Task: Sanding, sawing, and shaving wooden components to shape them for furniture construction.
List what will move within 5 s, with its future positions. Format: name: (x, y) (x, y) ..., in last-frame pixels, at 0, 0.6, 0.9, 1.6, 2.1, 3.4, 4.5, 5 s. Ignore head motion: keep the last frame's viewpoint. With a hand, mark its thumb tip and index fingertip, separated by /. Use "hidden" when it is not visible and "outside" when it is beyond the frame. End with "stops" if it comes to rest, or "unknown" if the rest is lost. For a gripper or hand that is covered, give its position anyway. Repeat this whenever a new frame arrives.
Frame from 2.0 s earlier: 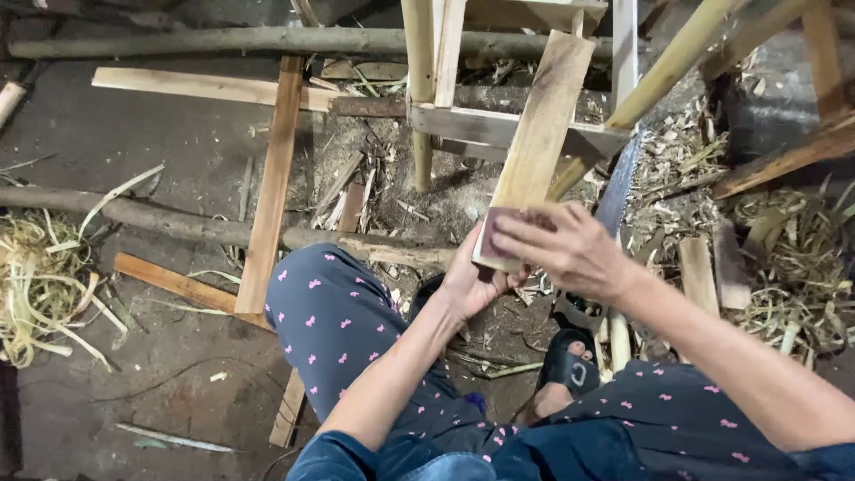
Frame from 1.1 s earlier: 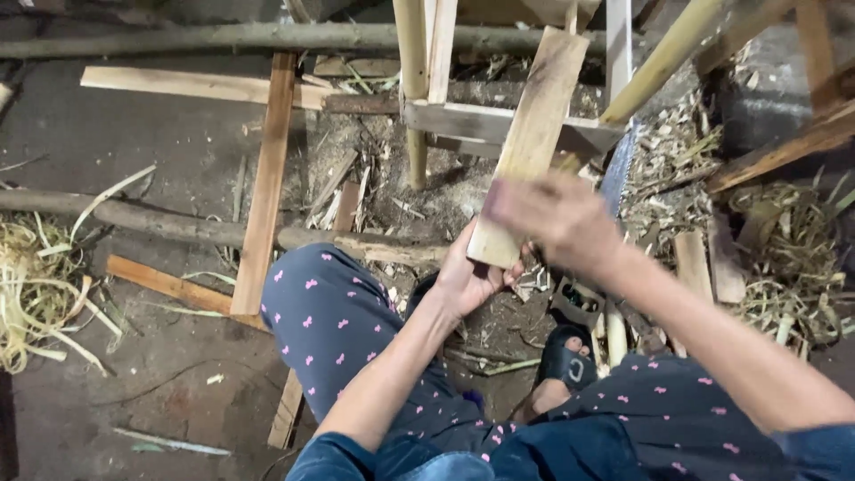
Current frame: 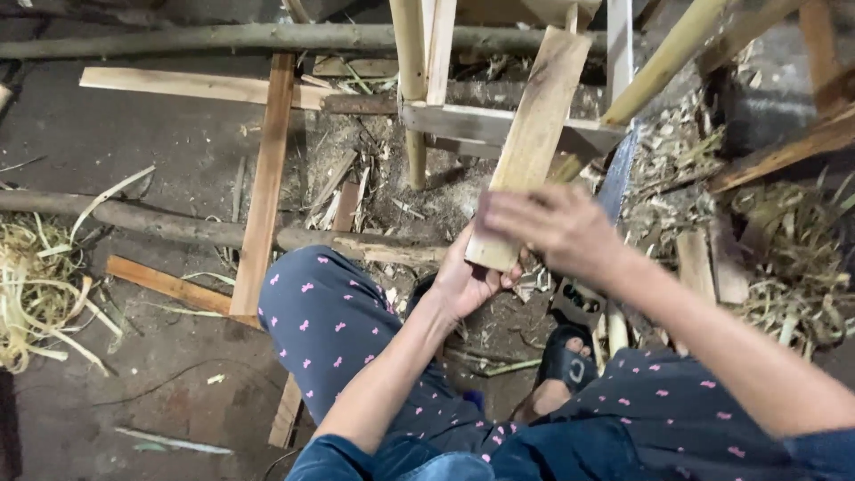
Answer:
folded maroon sandpaper: (498, 216) (504, 214) (502, 219) (511, 210) (531, 173) (533, 174) (525, 195) (551, 136)
left hand: (473, 206)/(514, 226) (471, 208)/(513, 226) (469, 210)/(512, 226) (473, 203)/(524, 233) (471, 205)/(527, 230) (470, 205)/(523, 228) (472, 205)/(526, 235) (474, 204)/(530, 238)
right hand: (522, 213)/(491, 209) (524, 223)/(499, 213) (521, 232)/(491, 217) (521, 213)/(503, 204) (557, 185)/(530, 171) (560, 177)/(527, 166) (559, 199)/(514, 187) (587, 155)/(551, 126)

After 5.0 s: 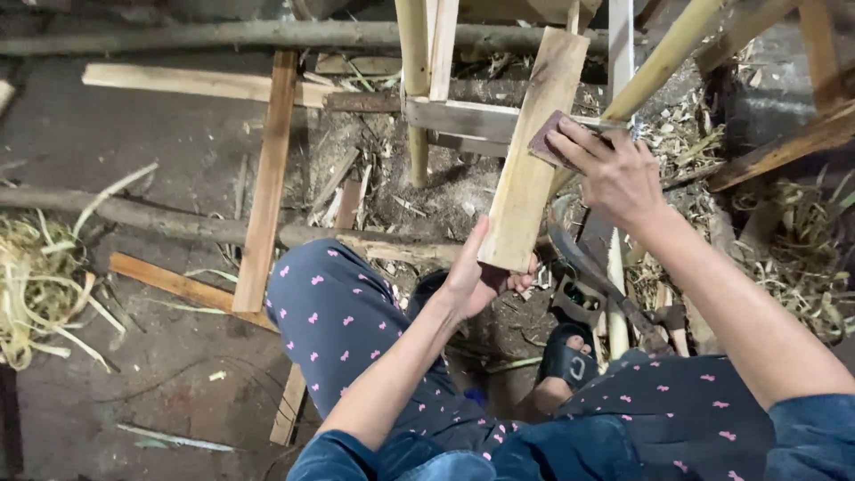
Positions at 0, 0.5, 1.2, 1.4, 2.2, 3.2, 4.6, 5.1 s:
short pale wooden plank: (534, 147) (532, 146) (532, 145) (532, 145) (536, 145) (534, 145) (566, 155) (567, 151)
folded maroon sandpaper: (552, 140) (531, 165) (534, 145) (507, 206) (520, 161) (519, 123) (573, 140) (564, 139)
left hand: (476, 207)/(532, 241) (474, 209)/(520, 226) (477, 209)/(517, 223) (477, 208)/(515, 223) (481, 212)/(517, 224) (483, 211)/(523, 223) (539, 221)/(543, 232) (538, 225)/(538, 238)
right hand: (587, 159)/(552, 131) (580, 167)/(529, 154) (563, 149)/(538, 141) (530, 203)/(501, 204) (550, 163)/(511, 155) (550, 134)/(515, 119) (614, 161)/(572, 137) (598, 148)/(564, 130)

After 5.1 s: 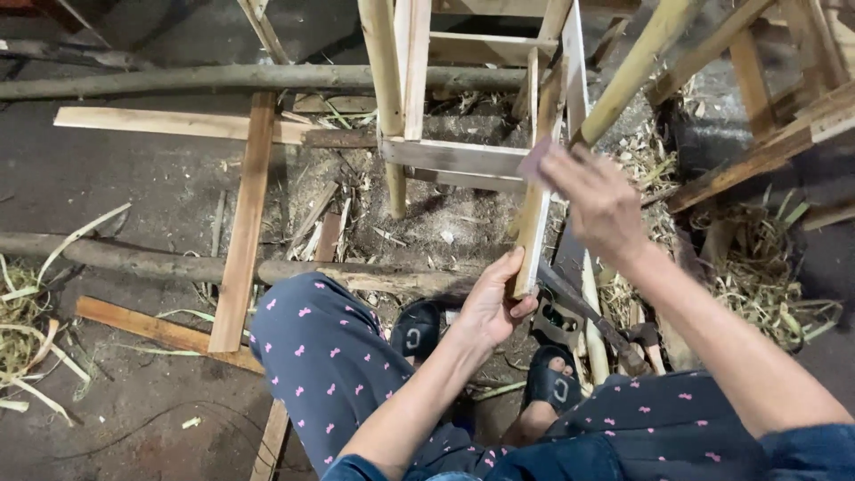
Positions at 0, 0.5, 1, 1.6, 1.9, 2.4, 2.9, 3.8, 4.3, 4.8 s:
folded maroon sandpaper: (540, 166) (536, 159) (531, 169) (528, 224) (529, 216) (520, 201) (506, 237) (538, 159) (546, 155) (545, 168)
right hand: (571, 173)/(539, 157) (570, 174)/(534, 153) (569, 181)/(532, 160) (565, 243)/(528, 222) (569, 230)/(530, 211) (555, 219)/(521, 201) (533, 242)/(504, 231) (560, 199)/(535, 159) (559, 177)/(545, 129) (560, 188)/(542, 149)

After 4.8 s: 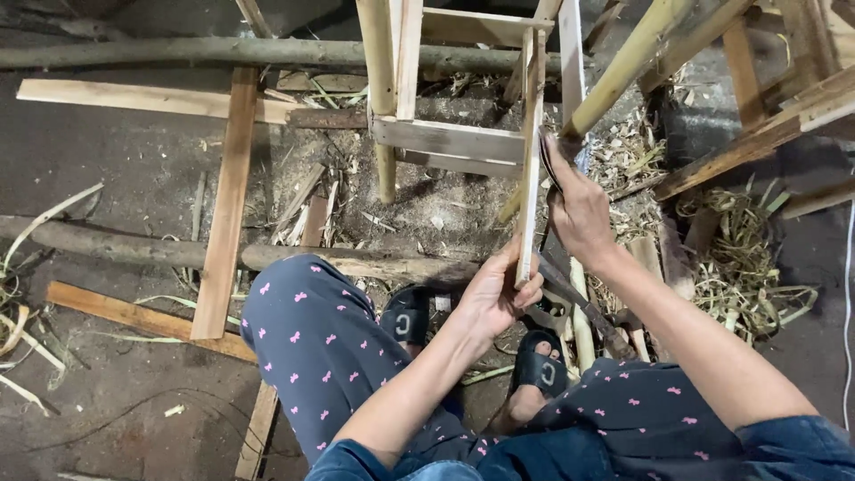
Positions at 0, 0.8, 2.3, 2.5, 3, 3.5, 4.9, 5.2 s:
folded maroon sandpaper: (548, 158) (563, 168) (530, 187) (512, 219) (538, 169) (538, 165) (571, 158) (565, 164)
left hand: (519, 229)/(525, 245) (509, 220)/(511, 227) (502, 222)/(501, 197) (500, 222)/(499, 200) (501, 224)/(500, 206) (495, 225)/(500, 203) (487, 233)/(503, 243) (479, 235)/(504, 239)
right hand: (562, 178)/(546, 138) (600, 198)/(566, 154) (556, 204)/(532, 186) (543, 228)/(513, 215) (569, 191)/(541, 169) (551, 198)/(532, 167) (599, 180)/(573, 140) (596, 188)/(567, 151)

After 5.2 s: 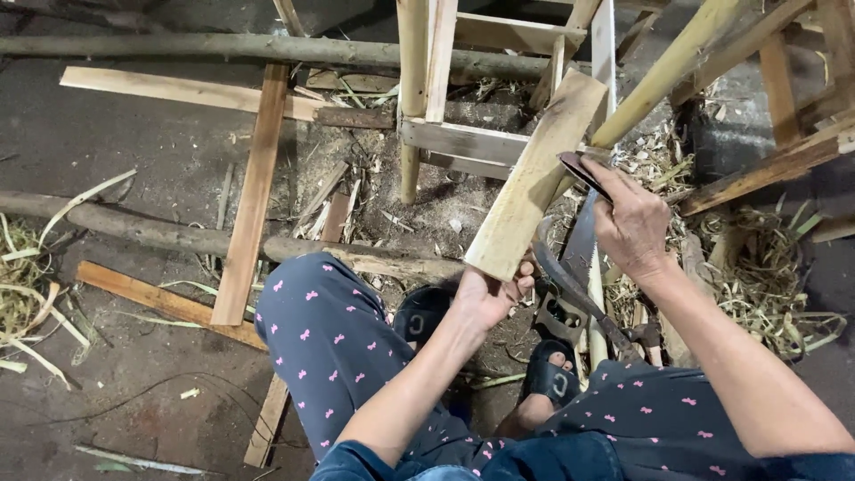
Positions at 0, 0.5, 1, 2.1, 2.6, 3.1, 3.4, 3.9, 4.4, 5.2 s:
folded maroon sandpaper: (578, 171) (564, 180) (584, 198) (549, 244) (549, 243) (549, 246) (599, 215) (549, 184) (550, 160) (535, 178)
left hand: (489, 240)/(514, 244) (486, 226)/(516, 232) (501, 235)/(512, 229) (518, 182)/(516, 173) (516, 184)/(516, 182) (509, 188)/(525, 208) (509, 219)/(557, 220) (496, 226)/(540, 238) (492, 228)/(539, 240) (490, 226)/(535, 234)
right hand: (609, 196)/(581, 158) (598, 207)/(566, 173) (602, 186)/(593, 181) (573, 241)/(559, 228) (572, 241)/(558, 228) (573, 243)/(556, 230) (618, 214)/(596, 204) (570, 196)/(545, 183) (563, 170)/(543, 155) (563, 199)/(532, 179)

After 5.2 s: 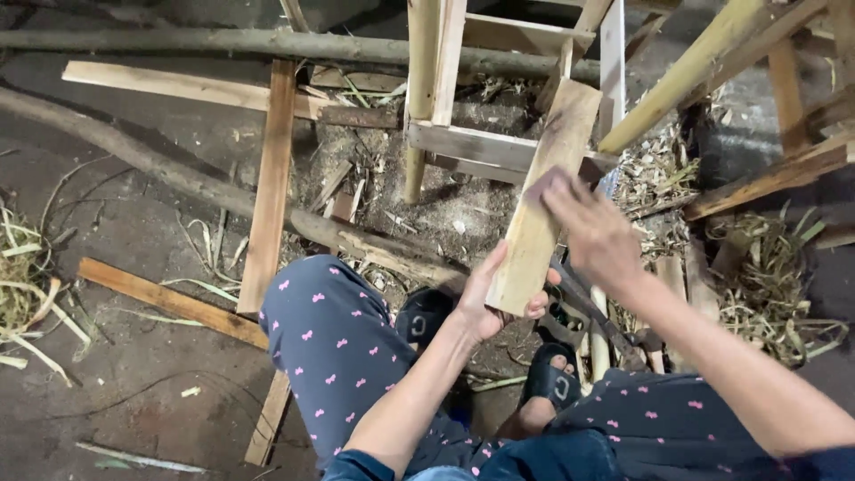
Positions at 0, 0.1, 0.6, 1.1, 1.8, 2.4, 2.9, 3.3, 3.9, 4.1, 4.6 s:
folded maroon sandpaper: (548, 188) (548, 190) (558, 164) (551, 179) (555, 177) (534, 242) (548, 196) (549, 191) (530, 227) (526, 236) (553, 190)
left hand: (500, 236)/(545, 246) (501, 235)/(544, 246) (503, 233)/(547, 246) (501, 233)/(543, 249) (496, 234)/(540, 244) (496, 236)/(536, 249) (494, 236)/(532, 248) (495, 232)/(530, 246) (500, 230)/(531, 245) (499, 232)/(527, 247) (498, 233)/(537, 250)
right hand: (575, 211)/(544, 190) (577, 207)/(544, 185) (590, 177)/(552, 161) (582, 191)/(539, 178) (589, 204)/(554, 175) (561, 246)/(528, 244) (574, 194)/(541, 193) (568, 204)/(544, 198) (551, 229)/(529, 230) (543, 237)/(515, 233) (593, 215)/(548, 187)

